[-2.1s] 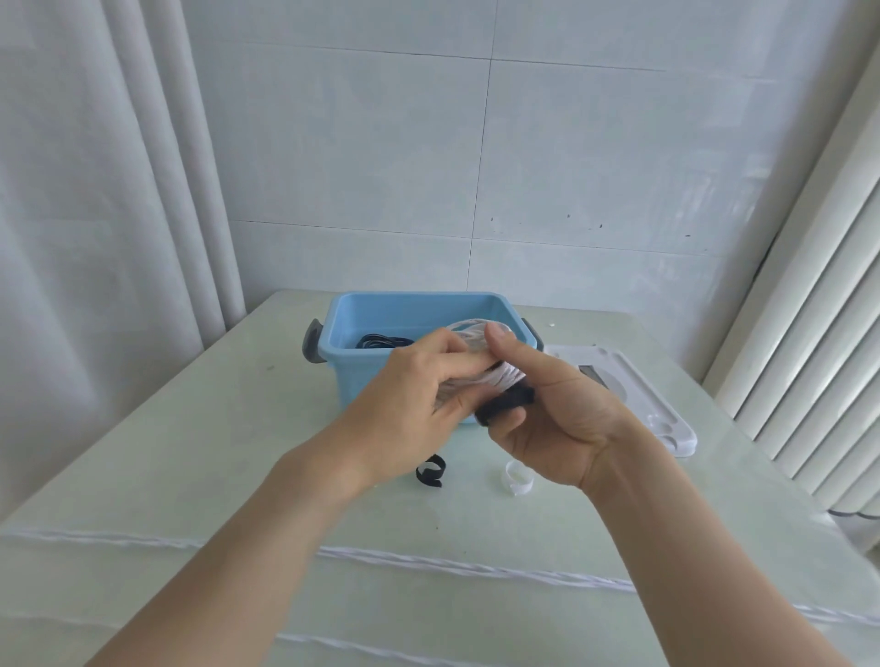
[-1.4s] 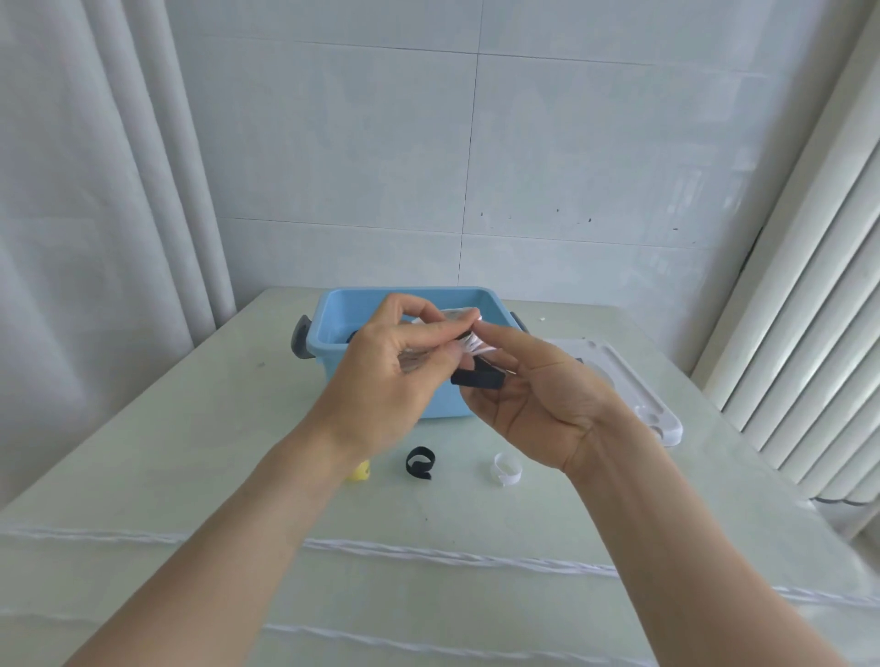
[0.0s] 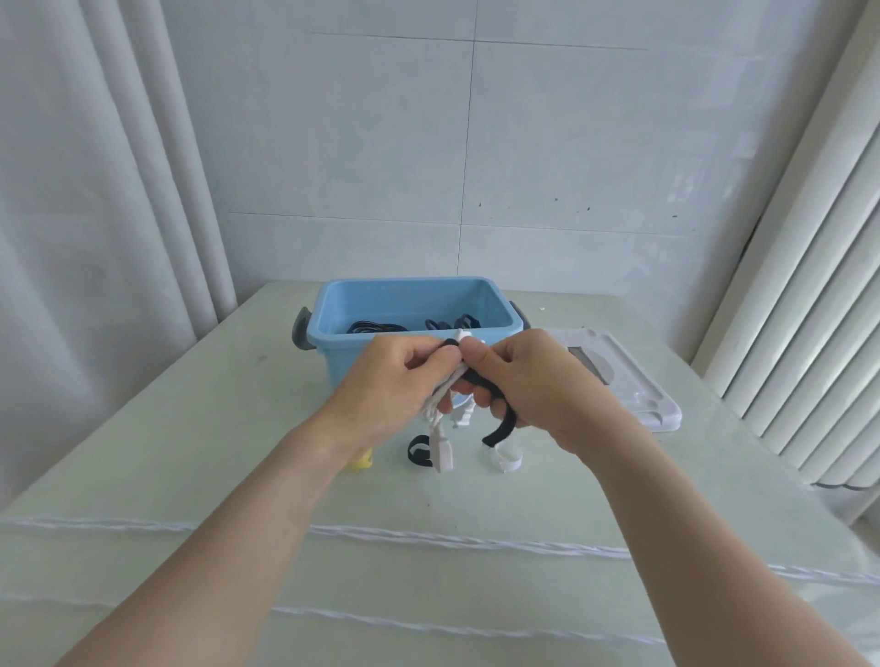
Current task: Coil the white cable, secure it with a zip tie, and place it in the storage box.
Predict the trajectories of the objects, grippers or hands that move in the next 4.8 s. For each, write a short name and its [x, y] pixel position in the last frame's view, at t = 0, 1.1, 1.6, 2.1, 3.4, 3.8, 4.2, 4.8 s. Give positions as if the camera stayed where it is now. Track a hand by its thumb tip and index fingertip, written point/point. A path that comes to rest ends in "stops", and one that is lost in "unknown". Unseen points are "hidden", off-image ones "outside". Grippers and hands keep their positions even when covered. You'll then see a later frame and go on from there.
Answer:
coiled white cable: [448, 388] [477, 418] [455, 441] [464, 434] [433, 395] [424, 399] [458, 406] [460, 376]
black hook-and-loop cable tie: [487, 389] [476, 347] [451, 364] [472, 361] [434, 345] [439, 357] [453, 356] [462, 351]
left hand: [454, 347]/[468, 384] [482, 387]/[461, 411] [460, 406]/[454, 420] [467, 375]/[456, 413] [422, 349]/[433, 341] [442, 347]/[426, 352] [446, 331]/[448, 370] [461, 362]/[463, 299]
right hand: [461, 338]/[466, 399] [465, 346]/[465, 353] [441, 360]/[458, 376] [456, 345]/[473, 372] [434, 385]/[431, 373] [446, 374]/[428, 370] [470, 320]/[451, 322] [457, 330]/[463, 317]

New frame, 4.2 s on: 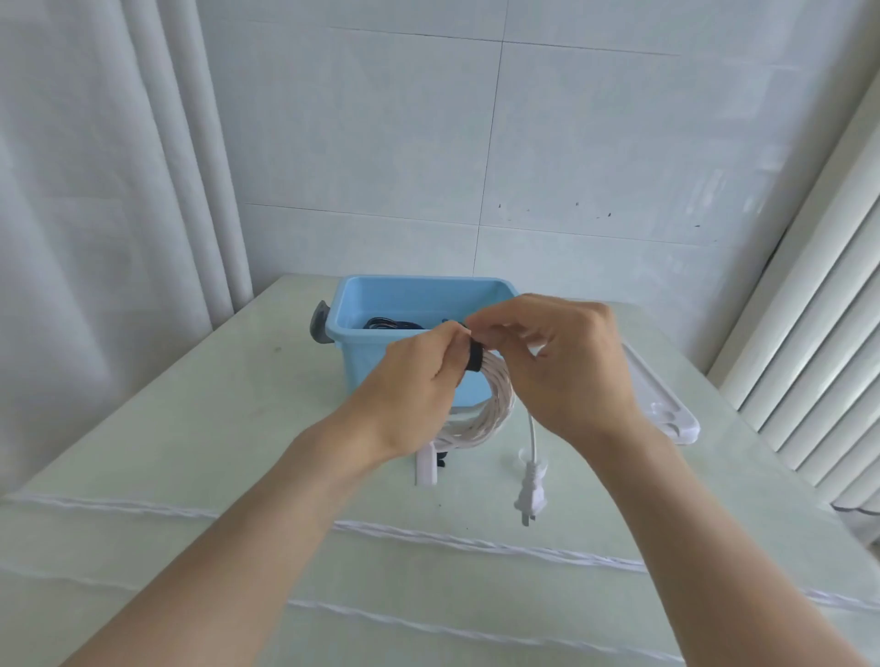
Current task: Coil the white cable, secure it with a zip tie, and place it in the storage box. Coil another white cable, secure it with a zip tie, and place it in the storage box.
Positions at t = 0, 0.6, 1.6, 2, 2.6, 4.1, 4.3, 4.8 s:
coiled white cable: [476, 407] [479, 378] [422, 328] [402, 213] [411, 316] stops
black hook-and-loop cable tie: [474, 356] [484, 352] [400, 279] [386, 213] hidden hidden hidden hidden
long white extension cable: [447, 629] [447, 629] [447, 629] [447, 629] [447, 629] [415, 657] outside [561, 625]
left hand: [469, 331]/[468, 371] [481, 364]/[487, 299] [396, 276]/[408, 279] [403, 217]/[383, 210] [400, 311]/[411, 318] outside/[44, 614] outside outside
right hand: [493, 321]/[475, 322] [479, 330]/[486, 318] [491, 326]/[485, 355] [516, 326]/[507, 341] [493, 341]/[491, 359] outside outside outside

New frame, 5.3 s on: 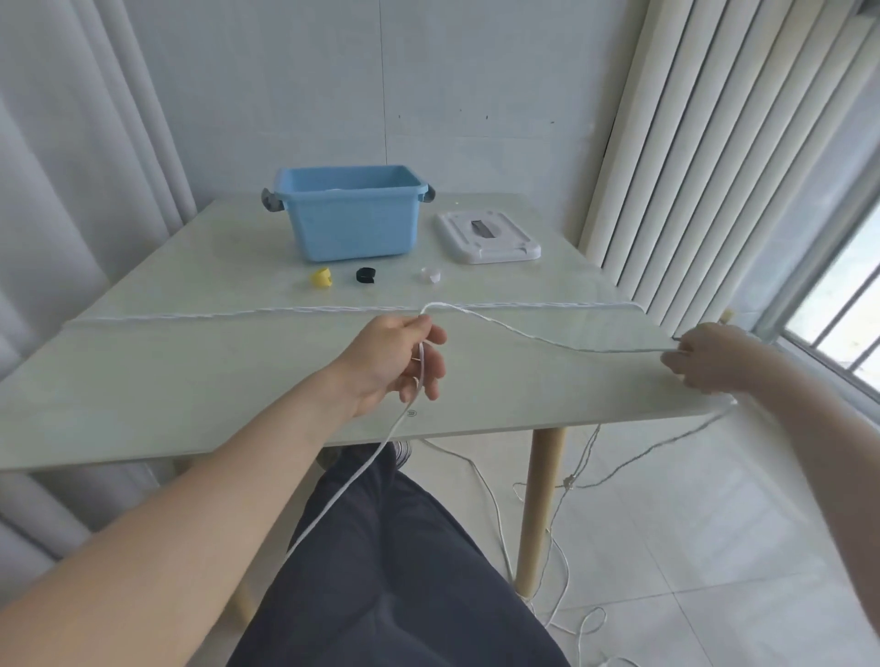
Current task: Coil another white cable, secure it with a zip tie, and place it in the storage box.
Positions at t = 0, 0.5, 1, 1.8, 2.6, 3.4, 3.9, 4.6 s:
long white extension cable: [509, 327] [529, 388] [540, 391] [544, 444] [537, 400] [414, 548] [492, 469] [467, 482]
left hand: [428, 323]/[439, 343] [513, 409]/[510, 435] [443, 470]/[430, 530] [425, 483]/[422, 526] [465, 481]/[460, 523] [396, 420]/[419, 387] [463, 474]/[460, 514] [440, 435]/[449, 479]
right hand: [672, 354]/[694, 378] [514, 409]/[503, 367] [641, 324]/[634, 329] [632, 384]/[636, 374] [576, 374]/[567, 387] [462, 557]/[446, 581] [464, 477]/[481, 448] [477, 429]/[459, 482]

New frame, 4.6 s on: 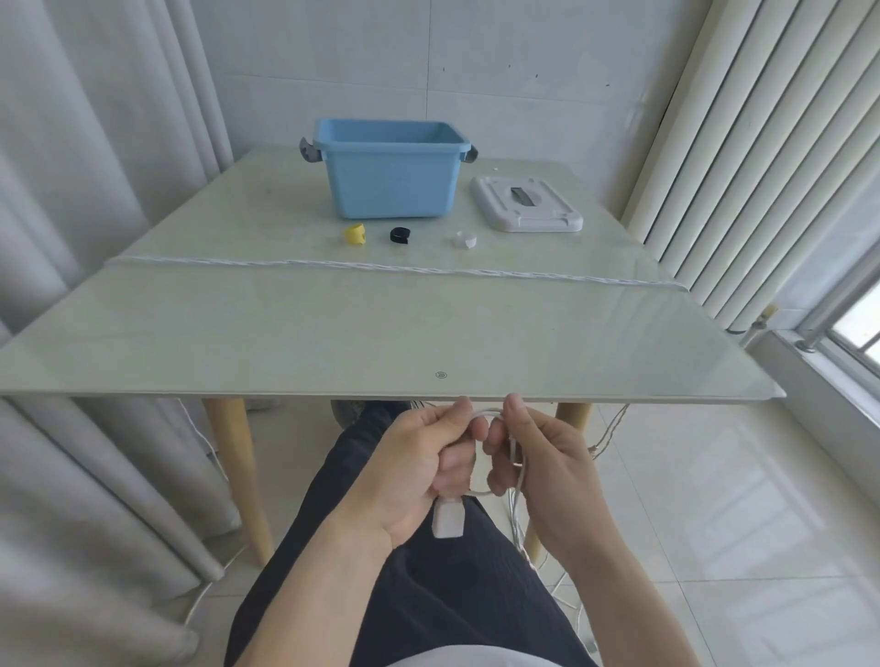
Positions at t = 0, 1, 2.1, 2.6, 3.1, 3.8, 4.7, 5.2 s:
long white extension cable: [495, 447] [466, 457] [484, 464] [381, 399] [416, 452] [407, 465] [470, 479] [460, 455]
left hand: [471, 397]/[479, 442] [450, 423]/[465, 439] [471, 406]/[475, 460] [313, 383]/[308, 428] [388, 364]/[425, 386] [360, 440]/[344, 433] [455, 411]/[465, 455] [419, 406]/[411, 438]
right hand: [510, 395]/[488, 445] [471, 486]/[464, 491] [498, 406]/[481, 473] [508, 432]/[502, 477] [469, 526]/[499, 537] [502, 526]/[531, 536] [492, 427]/[486, 466] [493, 437]/[469, 454]

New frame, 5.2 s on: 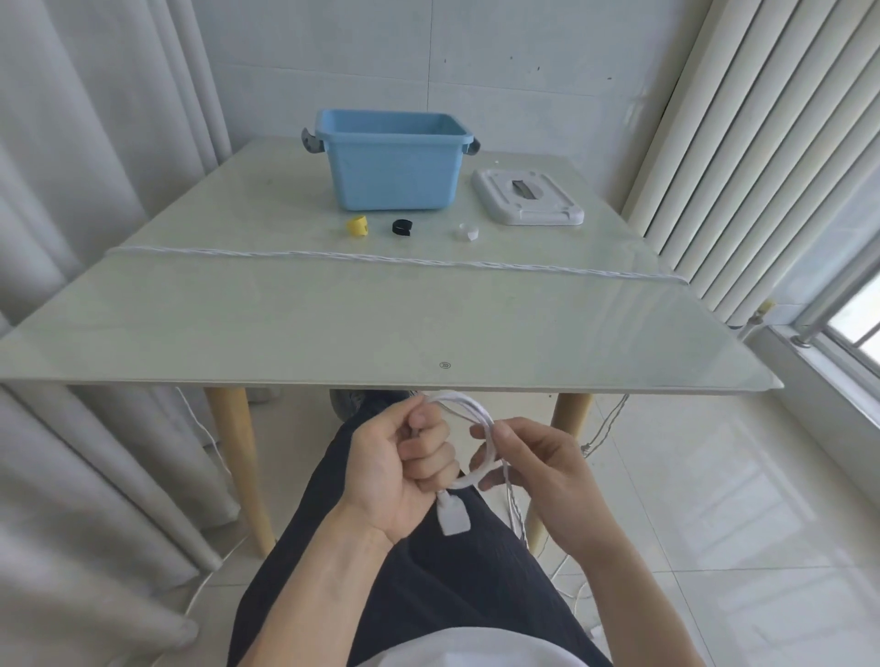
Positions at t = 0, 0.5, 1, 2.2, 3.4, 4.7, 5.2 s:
long white extension cable: [465, 444] [390, 458] [401, 437] [462, 479] [515, 479] [444, 456] [494, 477]
left hand: [425, 396]/[417, 427] [341, 448]/[343, 443] [359, 406]/[369, 396] [462, 432]/[439, 468] [534, 449]/[514, 458] [401, 425]/[404, 433] [474, 444]/[472, 445]
right hand: [497, 426]/[473, 443] [507, 489]/[519, 510] [478, 553]/[502, 585] [528, 472]/[541, 493] [629, 474]/[626, 497] [538, 509]/[558, 536] [668, 497]/[660, 517]

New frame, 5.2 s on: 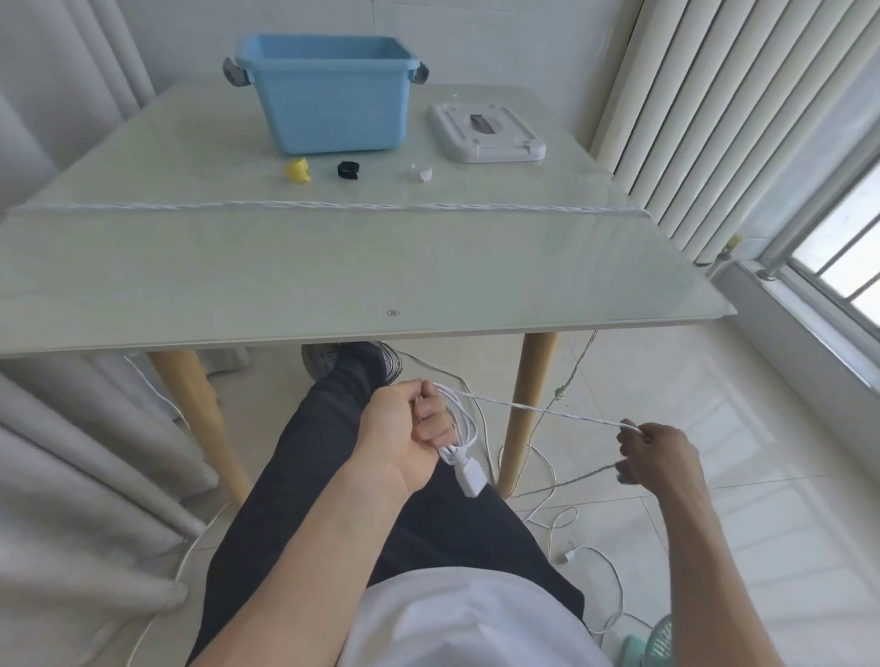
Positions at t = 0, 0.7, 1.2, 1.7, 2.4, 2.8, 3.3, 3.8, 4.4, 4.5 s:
long white extension cable: [457, 424] [458, 424] [384, 419] [404, 437] [324, 416] [382, 418] [442, 413] stops
left hand: [431, 392]/[427, 393] [429, 393]/[423, 390] [335, 391]/[344, 390] [374, 389]/[392, 385] [263, 416]/[286, 391] [385, 373]/[397, 386] [439, 371]/[434, 412] [414, 360]/[401, 388] [415, 350]/[411, 372] [411, 348]/[408, 369]
right hand: [628, 429]/[620, 449] [633, 417]/[633, 444] [625, 482]/[638, 512] [568, 509]/[542, 525] [562, 485]/[588, 500] [563, 451]/[573, 480] [532, 371]/[518, 386] [469, 354]/[427, 383] [449, 361]/[451, 382] [446, 359]/[447, 381]

